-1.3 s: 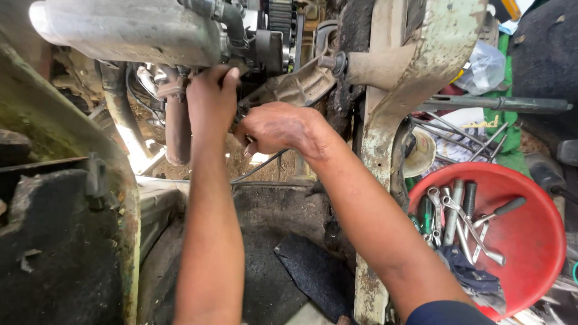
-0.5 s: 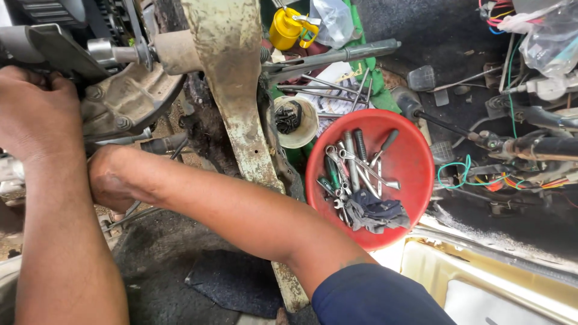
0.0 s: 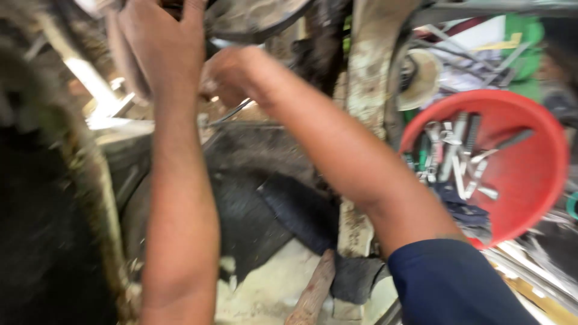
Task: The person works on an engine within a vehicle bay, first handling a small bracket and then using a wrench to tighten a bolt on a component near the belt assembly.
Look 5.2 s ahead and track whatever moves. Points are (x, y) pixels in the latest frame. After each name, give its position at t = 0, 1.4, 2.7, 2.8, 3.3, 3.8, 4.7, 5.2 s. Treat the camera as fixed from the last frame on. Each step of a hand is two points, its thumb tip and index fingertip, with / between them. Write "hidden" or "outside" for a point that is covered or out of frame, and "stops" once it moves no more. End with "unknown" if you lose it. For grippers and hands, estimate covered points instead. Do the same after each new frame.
silver combination wrench: hidden hidden (434, 206) (431, 226) (438, 204) (483, 191) (206, 32) outside
left hand: (197, 1)/(181, 10) (277, 54)/(285, 61) (227, 55)/(243, 62) (226, 52)/(244, 59) (225, 50)/(243, 55) (230, 43)/(249, 52) (177, 35)/(185, 36) outside
right hand: (224, 99)/(213, 106) (471, 213)/(483, 192) (445, 212)/(451, 207) (445, 210)/(449, 208) (432, 202)/(443, 196) (463, 197)/(473, 197) (229, 41)/(213, 29) outside

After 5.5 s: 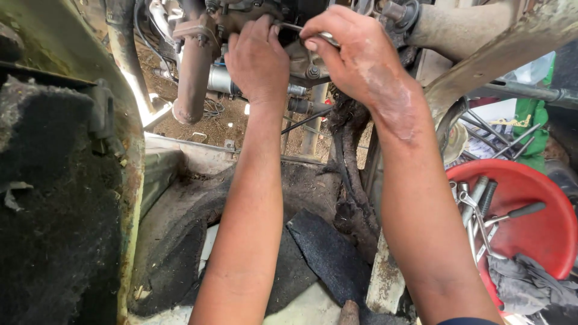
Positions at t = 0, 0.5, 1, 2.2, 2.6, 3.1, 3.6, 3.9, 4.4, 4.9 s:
silver combination wrench: (305, 32) (313, 31) (301, 21) (319, 29) (328, 20) (325, 31) (329, 28) (328, 21) (334, 32) (329, 23)
left hand: (275, 28)/(269, 20) (277, 31)/(275, 26) (277, 25)/(273, 22) (284, 24)/(279, 22) (284, 24)/(281, 26) (282, 26)/(279, 19) (281, 29)/(278, 26) (280, 29)/(278, 22) stops
right hand: (310, 43)/(309, 31) (319, 41)/(321, 30) (317, 30)/(314, 20) (346, 38)/(347, 34) (330, 22)/(344, 6) (340, 42)/(347, 39) (357, 38)/(372, 28) (349, 28)/(362, 18) (358, 43)/(366, 38) (345, 27)/(349, 24)

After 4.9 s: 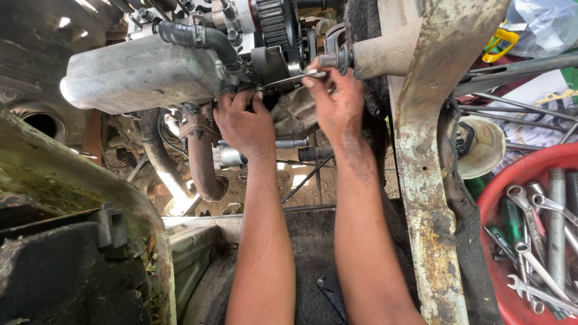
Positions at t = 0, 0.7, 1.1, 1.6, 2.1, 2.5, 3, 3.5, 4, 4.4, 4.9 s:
silver combination wrench: (291, 79) (262, 89) (243, 92) (260, 77) (292, 71) (291, 73) (287, 77) (295, 78) (286, 77) (297, 81) (275, 77)
left hand: (256, 100)/(253, 94) (255, 97)/(253, 93) (255, 91)/(250, 88) (256, 87)/(254, 87) (260, 86)/(253, 84) (256, 93)/(255, 89) stops
right hand: (304, 78)/(306, 74) (268, 86)/(270, 84) (260, 85)/(254, 83) (267, 74)/(265, 68) (308, 71)/(312, 64) (306, 69)/(305, 66) (294, 74)/(297, 69) (311, 74)/(313, 71) (289, 75)/(293, 71) (317, 78)/(322, 73) (271, 78)/(276, 73)

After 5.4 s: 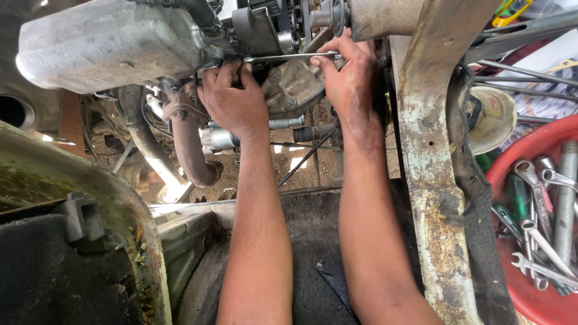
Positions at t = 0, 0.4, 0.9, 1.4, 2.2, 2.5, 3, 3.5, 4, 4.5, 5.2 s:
silver combination wrench: (291, 57) (272, 54) (289, 56) (254, 61) (268, 51) (292, 59) (250, 54) (292, 52) (265, 51) (290, 56) (262, 49)
right hand: (311, 54)/(319, 47) (269, 54)/(273, 50) (312, 54)/(319, 50) (246, 61)/(250, 55) (265, 47)/(270, 42) (314, 59)/(321, 51) (251, 54)/(251, 47) (314, 50)/(320, 42) (267, 45)/(269, 42) (307, 48)/(313, 42) (261, 48)/(261, 38)

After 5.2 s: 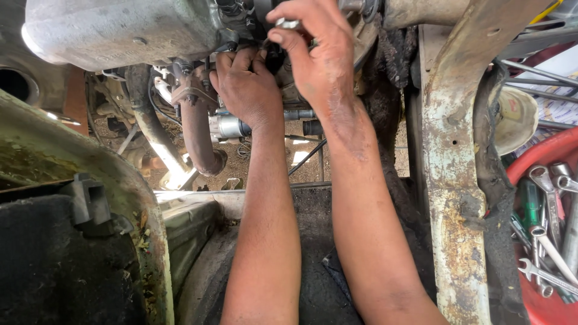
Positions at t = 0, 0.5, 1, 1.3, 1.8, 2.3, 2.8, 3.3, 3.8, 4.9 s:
silver combination wrench: (280, 29) (302, 31) (297, 34) (269, 34) (305, 38) (279, 27) (308, 41) (271, 34) (306, 41) (309, 40)
right hand: (281, 27)/(282, 15) (322, 24)/(334, 17) (309, 26)/(315, 20) (270, 29)/(265, 24) (331, 37)/(337, 28) (276, 27)/(278, 19) (335, 40)/(343, 31) (269, 33)/(271, 27) (328, 36)/(339, 28) (330, 41)/(343, 35)

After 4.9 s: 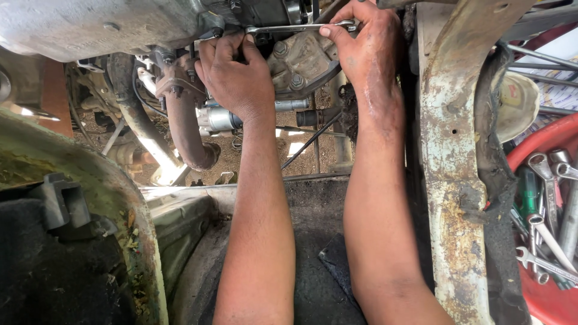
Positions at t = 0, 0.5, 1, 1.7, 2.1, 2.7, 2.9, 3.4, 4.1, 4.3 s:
silver combination wrench: (300, 27) (264, 18) (280, 17) (276, 17) (290, 18) (283, 19) (287, 20) (295, 26) (279, 18) (266, 12)
right hand: (322, 28)/(335, 21) (276, 7)/(280, 6) (306, 0)/outside (286, 8)/outside (311, 13)/(317, 9) (296, 17)/(302, 6) (298, 17)/(303, 7) (322, 18)/(328, 15) (274, 17)/(283, 8) (252, 16)/(261, 8)

